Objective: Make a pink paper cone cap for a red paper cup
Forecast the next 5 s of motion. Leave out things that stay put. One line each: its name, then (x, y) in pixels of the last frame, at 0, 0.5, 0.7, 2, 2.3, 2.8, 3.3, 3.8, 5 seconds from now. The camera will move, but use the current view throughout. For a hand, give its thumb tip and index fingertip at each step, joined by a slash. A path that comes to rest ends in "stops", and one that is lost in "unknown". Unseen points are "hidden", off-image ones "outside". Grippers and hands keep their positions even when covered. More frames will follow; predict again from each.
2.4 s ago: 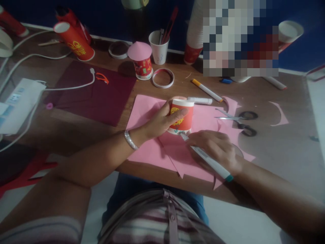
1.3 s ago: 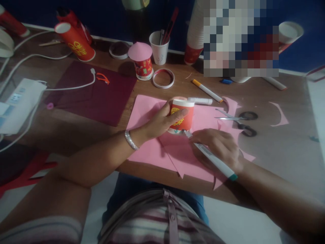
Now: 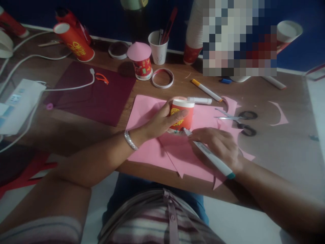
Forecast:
white marker with green end: (209, 154) (209, 153) (211, 153) (210, 156) (209, 157) (207, 161) (205, 163) (204, 164) (208, 158)
left hand: (189, 111)/(186, 102) (188, 111)/(186, 102) (187, 110)/(186, 102) (188, 110)/(185, 103) (189, 109)/(185, 103) (184, 103)/(184, 101) (186, 112)/(183, 98) (187, 113)/(183, 101) (186, 110)/(185, 106)
right hand: (194, 141)/(190, 141) (194, 141)/(191, 141) (193, 140)/(191, 139) (193, 142)/(191, 143) (193, 143)/(190, 144) (193, 148)/(187, 147) (196, 152)/(185, 148) (194, 152)/(185, 150) (193, 145)/(190, 144)

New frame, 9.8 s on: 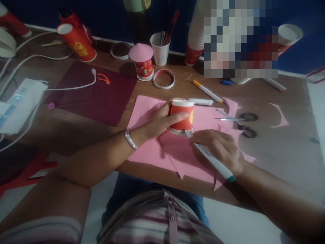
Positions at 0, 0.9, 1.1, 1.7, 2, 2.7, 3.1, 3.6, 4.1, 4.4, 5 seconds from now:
red paper cup with gold emblem: (182, 117) (182, 117) (182, 117) (182, 117) (182, 117) (180, 114) (181, 112) (183, 114) (182, 110) (181, 109) (186, 107)
white marker with green end: (210, 157) (209, 157) (209, 156) (210, 157) (209, 158) (206, 165) (202, 162) (201, 164) (209, 161) (215, 134) (212, 128)
left hand: (190, 114)/(188, 108) (190, 115)/(188, 107) (191, 115)/(188, 107) (189, 114)/(187, 107) (189, 114)/(187, 106) (185, 108)/(186, 106) (184, 107)/(182, 106) (186, 109)/(188, 104) (181, 103)/(187, 102) (181, 101)/(188, 104) (192, 121)/(201, 108)
right hand: (194, 142)/(192, 143) (194, 144)/(189, 142) (194, 143)/(191, 142) (194, 144)/(190, 144) (193, 144)/(190, 144) (194, 153)/(189, 151) (194, 151)/(187, 149) (192, 154)/(184, 151) (200, 156)/(190, 153) (199, 132)/(197, 127) (204, 124)/(197, 124)

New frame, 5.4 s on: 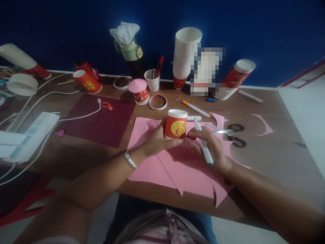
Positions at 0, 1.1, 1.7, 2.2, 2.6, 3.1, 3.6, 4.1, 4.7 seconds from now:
red paper cup with gold emblem: (176, 125) (176, 128) (174, 125) (170, 121) (168, 122) (165, 122) (166, 121) (166, 121) (170, 123)
white marker with green end: (204, 143) (217, 133) (204, 143) (202, 128) (197, 132) (193, 130) (188, 127) (193, 129) (221, 133)
left hand: (183, 141)/(180, 123) (187, 144)/(180, 123) (185, 140)/(174, 119) (184, 133)/(172, 117) (182, 136)/(170, 120) (178, 134)/(167, 119) (179, 134)/(168, 118) (179, 133)/(167, 119) (182, 136)/(173, 120)
right hand: (190, 142)/(189, 136) (202, 127)/(196, 121) (188, 139)/(187, 137) (188, 127)/(186, 124) (187, 130)/(180, 129) (182, 132)/(178, 123) (180, 129)/(176, 119) (187, 130)/(179, 123) (202, 124)/(201, 122)

